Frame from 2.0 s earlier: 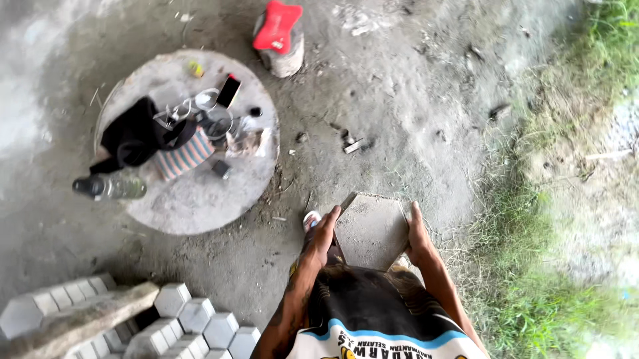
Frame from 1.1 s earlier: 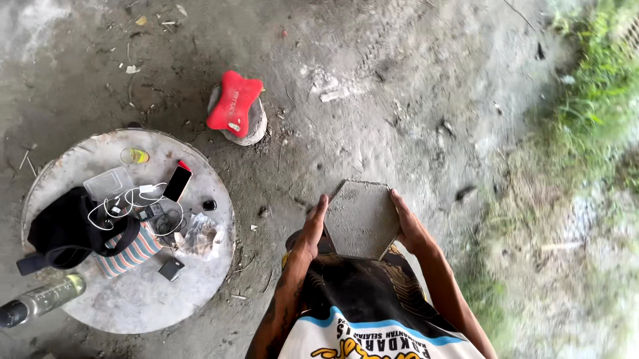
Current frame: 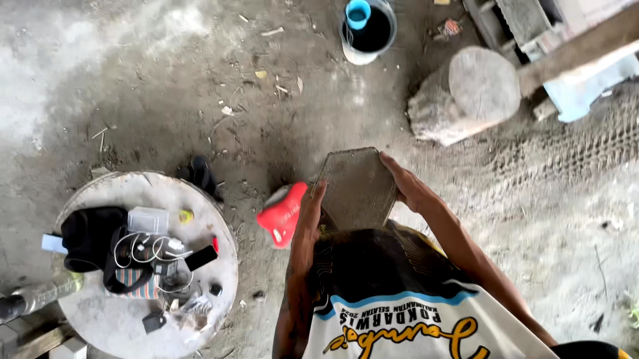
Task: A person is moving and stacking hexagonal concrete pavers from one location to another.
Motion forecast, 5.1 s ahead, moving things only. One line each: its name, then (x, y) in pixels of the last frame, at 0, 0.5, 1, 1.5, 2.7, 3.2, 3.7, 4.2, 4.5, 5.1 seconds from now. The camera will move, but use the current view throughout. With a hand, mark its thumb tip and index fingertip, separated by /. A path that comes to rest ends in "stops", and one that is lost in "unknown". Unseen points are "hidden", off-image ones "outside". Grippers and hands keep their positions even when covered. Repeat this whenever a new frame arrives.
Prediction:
gray hexagonal concrete paver: (356, 189) (313, 24) outside outside outside outside outside outside outside outside
left hand: (328, 176)/(316, 181) outside/(277, 34) outside outside outside outside outside outside outside outside
right hand: (380, 152)/(381, 163) outside/(337, 12) outside outside outside outside outside outside outside outside

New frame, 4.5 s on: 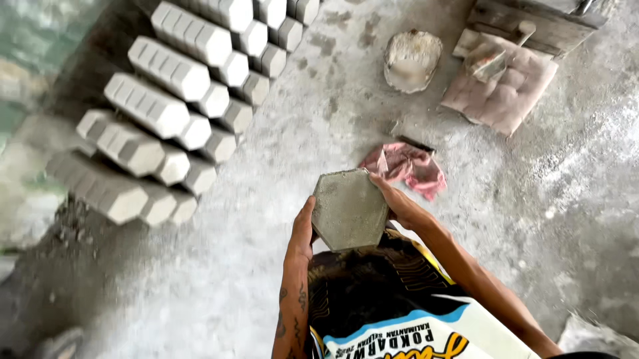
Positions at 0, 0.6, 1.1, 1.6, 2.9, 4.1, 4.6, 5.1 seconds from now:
gray hexagonal concrete paver: (349, 209) (334, 3) outside outside outside outside stops
left hand: (312, 197)/(317, 199) outside/(305, 6) outside outside outside outside outside outside
right hand: (362, 167)/(364, 185) outside outside outside outside outside stops

